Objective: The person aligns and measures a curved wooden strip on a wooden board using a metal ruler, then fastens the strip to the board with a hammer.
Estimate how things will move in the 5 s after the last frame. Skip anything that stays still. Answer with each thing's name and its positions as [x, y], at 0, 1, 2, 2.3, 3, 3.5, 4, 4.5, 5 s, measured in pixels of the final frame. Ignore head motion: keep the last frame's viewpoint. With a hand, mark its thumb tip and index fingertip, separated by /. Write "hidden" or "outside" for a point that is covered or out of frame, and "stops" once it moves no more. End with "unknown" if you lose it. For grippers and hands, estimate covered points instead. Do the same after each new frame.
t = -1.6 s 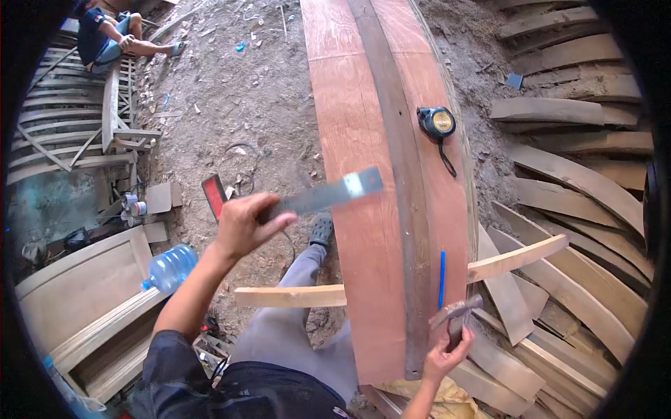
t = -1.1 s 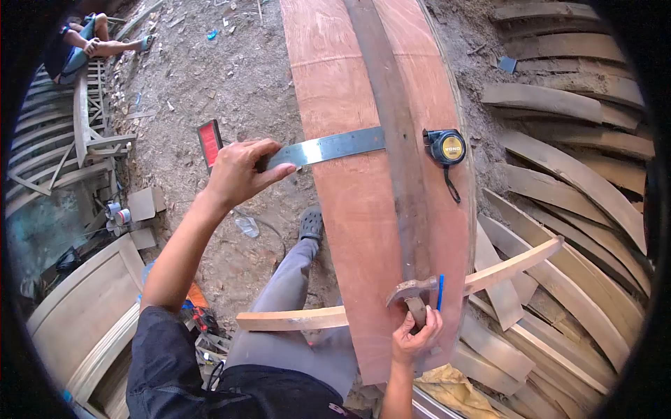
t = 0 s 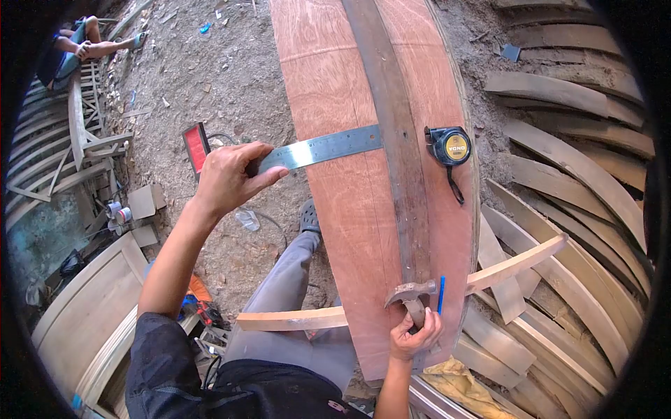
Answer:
steel try square with red and black handle: [288, 157] [289, 157] [291, 151] [287, 158] [291, 155] [235, 90] [254, 24] [258, 23] [260, 28]
claw hammer with wooden handle: [416, 313] [416, 312] [420, 300] [421, 307] [443, 44] [419, 26] stops
left hand: [283, 173]/[267, 156] [282, 173]/[267, 156] [286, 169]/[267, 159] [285, 175]/[266, 161] [280, 166]/[267, 156] [227, 100]/[214, 97] [248, 30]/[233, 29] [250, 28]/[237, 28] [252, 33]/[237, 35]
right hand: [408, 315]/[429, 308] [409, 314]/[429, 308] [415, 322]/[432, 314] [414, 320]/[432, 313] [415, 10]/[432, 7] outside [382, 28]/[401, 23] [353, 15]/[383, 6] [344, 15]/outside

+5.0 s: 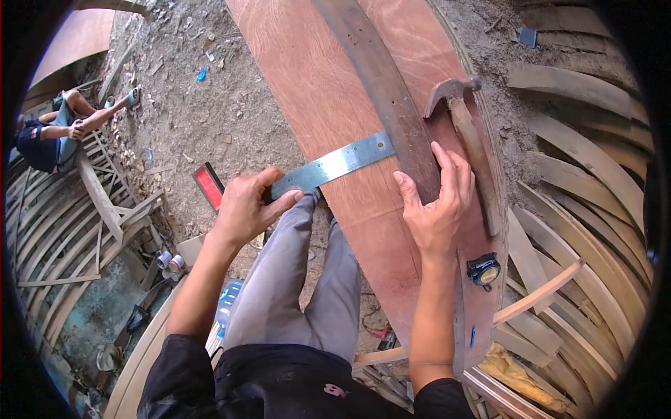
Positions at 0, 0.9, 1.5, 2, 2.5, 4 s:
steel try square with red and black handle: [302, 179] [304, 178] [302, 179] [304, 179] [294, 181] outside
long dark curved wooden strip: [398, 113] [393, 105] [396, 103] [399, 108] [390, 96] [356, 31]
left hand: [299, 196]/[278, 189] [298, 195]/[277, 189] [298, 196]/[279, 185] [296, 196]/[277, 188] [295, 196]/[276, 187] outside
right hand: [399, 174]/[436, 144] [400, 161]/[430, 136] [339, 54]/[380, 21] [342, 45]/[378, 25] [341, 44]/[374, 21] [346, 44]/[377, 17]

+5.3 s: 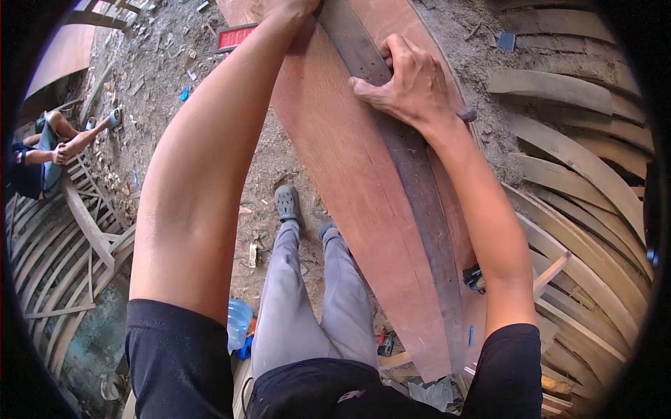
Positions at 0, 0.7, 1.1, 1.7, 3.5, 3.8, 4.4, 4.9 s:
steel try square with red and black handle: [237, 37] outside outside outside [272, 36] outside [261, 12] [330, 255]
claw hammer with wooden handle: [469, 117] [469, 117] [469, 117] [485, 169] [488, 183] [484, 185] stops
long dark curved wooden strip: [372, 75] [365, 65] [360, 62] [379, 109] [382, 145] [345, 113] [403, 152] [403, 152]
left hand: outside outside outside outside outside outside [255, 49]/[254, 37] [328, 268]/[314, 257]
right hand: [358, 82]/[388, 55] [357, 75]/[377, 29] [359, 73]/[390, 24] [485, 186]/[496, 171] [489, 195]/[499, 180] [480, 203]/[495, 185] [494, 254]/[519, 224] [472, 265]/[493, 241]

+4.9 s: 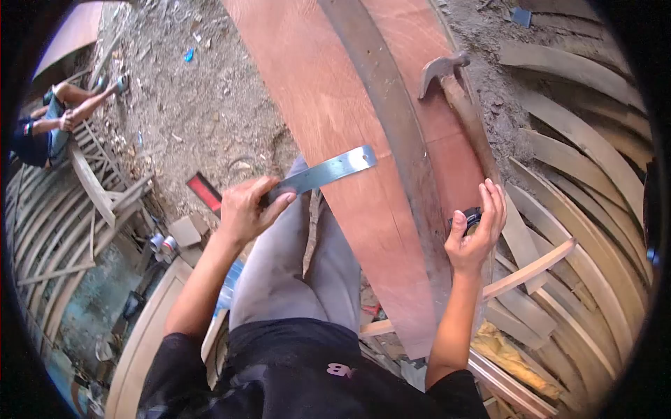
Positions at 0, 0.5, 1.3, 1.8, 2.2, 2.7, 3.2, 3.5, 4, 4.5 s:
steel try square with red and black handle: [296, 183] [309, 183] [314, 183] [313, 183] [280, 138] [274, 118] stops
left hand: [292, 197]/[278, 185] [307, 198]/[292, 184] [309, 198]/[293, 185] [311, 198]/[295, 186] [280, 154]/[264, 146] [274, 132]/[259, 124] stops

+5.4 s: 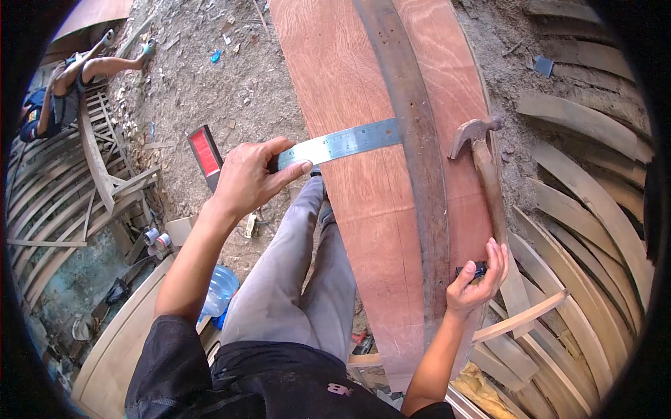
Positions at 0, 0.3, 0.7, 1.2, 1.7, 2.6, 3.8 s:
steel try square with red and black handle: [308, 152] [308, 152] [306, 152] [309, 151] [341, 296] [369, 315] [367, 313]
left hand: [309, 167]/[290, 156] [310, 166]/[290, 157] [307, 166]/[291, 156] [305, 168]/[288, 161] [330, 309]/[313, 305] [361, 326]/[349, 324] [360, 323]/[345, 324]
right hand: [472, 261]/[491, 243] [471, 261]/[491, 243] [474, 266]/[491, 243] [478, 270]/[493, 242] [478, 350]/[488, 330] [442, 354]/[462, 344] [442, 354]/[463, 344]

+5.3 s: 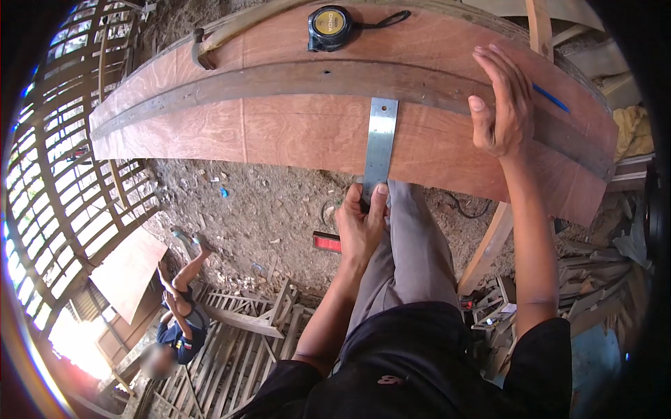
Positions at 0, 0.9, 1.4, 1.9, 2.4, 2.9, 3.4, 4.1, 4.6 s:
steel try square with red and black handle: [376, 170] [377, 170] [368, 184] [240, 205] [149, 176] [133, 165] [130, 161] stops
left hand: [383, 185]/[381, 199] [382, 184]/[381, 199] [373, 193]/[365, 200] [241, 212]/[247, 215] [146, 181]/[155, 188] [131, 164]/[138, 174] stops
right hand: [474, 92]/[476, 53] [473, 91]/[475, 51] [463, 94]/[466, 50] [450, 94]/[462, 49] [273, 23]/outside [201, 65]/[206, 30] [206, 68]/[213, 27] [203, 69]/[213, 28] [125, 89]/[123, 63]

